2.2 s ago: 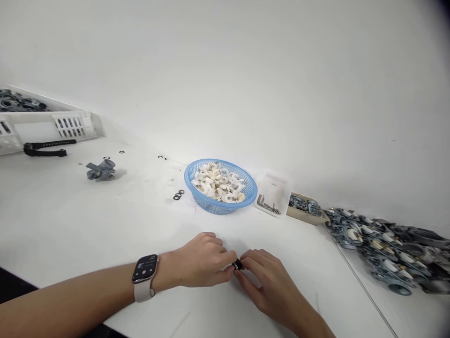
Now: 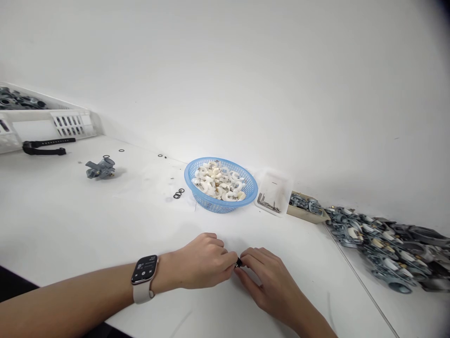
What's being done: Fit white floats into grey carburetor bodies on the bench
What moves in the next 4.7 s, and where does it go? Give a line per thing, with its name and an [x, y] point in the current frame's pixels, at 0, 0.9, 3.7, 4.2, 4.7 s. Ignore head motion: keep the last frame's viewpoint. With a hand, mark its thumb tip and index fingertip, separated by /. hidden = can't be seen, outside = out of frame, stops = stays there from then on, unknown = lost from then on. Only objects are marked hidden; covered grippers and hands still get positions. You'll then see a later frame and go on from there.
grey carburetor body: [101, 169] [101, 169] [212, 223] [237, 256] [219, 258]
left hand: [230, 262]/[223, 266] [229, 263]/[222, 266] [209, 244]/[214, 203] [240, 283]/[241, 246] [220, 283]/[223, 249]
right hand: [241, 267]/[241, 274] [241, 268]/[244, 277] [237, 269]/[241, 237] [244, 264]/[244, 237] [246, 240]/[245, 221]

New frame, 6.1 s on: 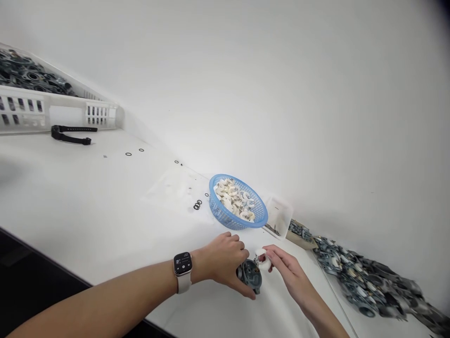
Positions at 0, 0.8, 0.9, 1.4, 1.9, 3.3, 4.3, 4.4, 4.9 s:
grey carburetor body: [250, 275] [252, 283] [254, 283] [252, 283] [253, 281] [252, 280] [253, 281] stops
white float: [262, 257] [249, 273] [250, 275] [249, 276] [249, 275] [250, 273] [251, 274] stops
thin metal pin: hidden hidden hidden hidden hidden hidden [268, 262] [265, 268] [260, 270]
left hand: [254, 301]/[237, 265] [263, 319]/[231, 283] [263, 317]/[238, 278] [259, 310]/[262, 264] [258, 299]/[253, 267] [256, 292]/[255, 270] [256, 292]/[253, 271] [255, 292]/[253, 272] [256, 288]/[255, 273]
right hand: [266, 247]/[261, 256] [274, 237]/[272, 236] [278, 229]/[276, 229] [262, 221]/[263, 219] [270, 222]/[270, 221] [263, 218]/[264, 217] [271, 255]/[265, 234] [267, 263]/[260, 241] [263, 265]/[257, 246]

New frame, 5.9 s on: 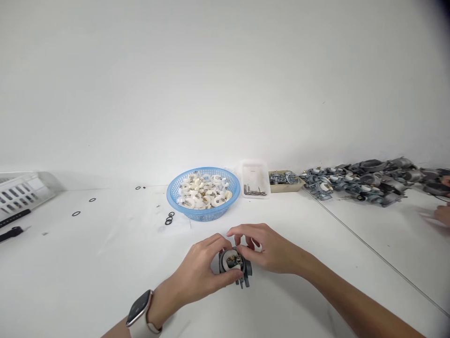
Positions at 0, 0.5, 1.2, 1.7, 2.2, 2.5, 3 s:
grey carburetor body: [235, 266] [233, 265] [232, 265] [232, 264] [235, 264] [235, 267] [321, 212]
white float: [231, 260] [230, 259] [229, 259] [229, 258] [232, 259] [232, 263] [320, 208]
left hand: [237, 271]/[231, 257] [239, 271]/[231, 256] [239, 268]/[230, 253] [239, 269]/[233, 251] [241, 270]/[231, 248] [214, 237]/[215, 243] [227, 255]/[223, 255]
right hand: [242, 249]/[226, 239] [246, 262]/[226, 243] [245, 260]/[227, 249] [247, 261]/[230, 252] [247, 270]/[225, 246] [243, 288]/[219, 249] [319, 214]/[316, 200]

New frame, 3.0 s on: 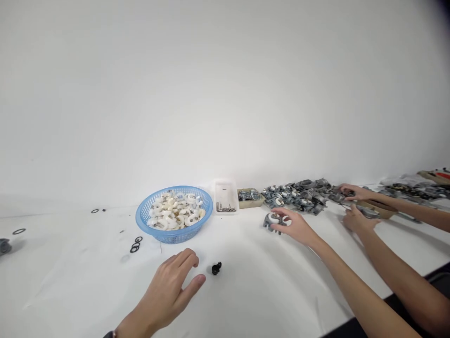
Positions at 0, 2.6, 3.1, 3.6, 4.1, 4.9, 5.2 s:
grey carburetor body: [4, 247] hidden [216, 254] [226, 255] [205, 269] [204, 277] [204, 277]
right hand: [273, 224]/[271, 212] [225, 243]/[218, 242] [217, 291]/[210, 238] [217, 288]/[211, 248] [212, 301]/[203, 257] [214, 275]/[207, 254] [215, 268]/[209, 257]

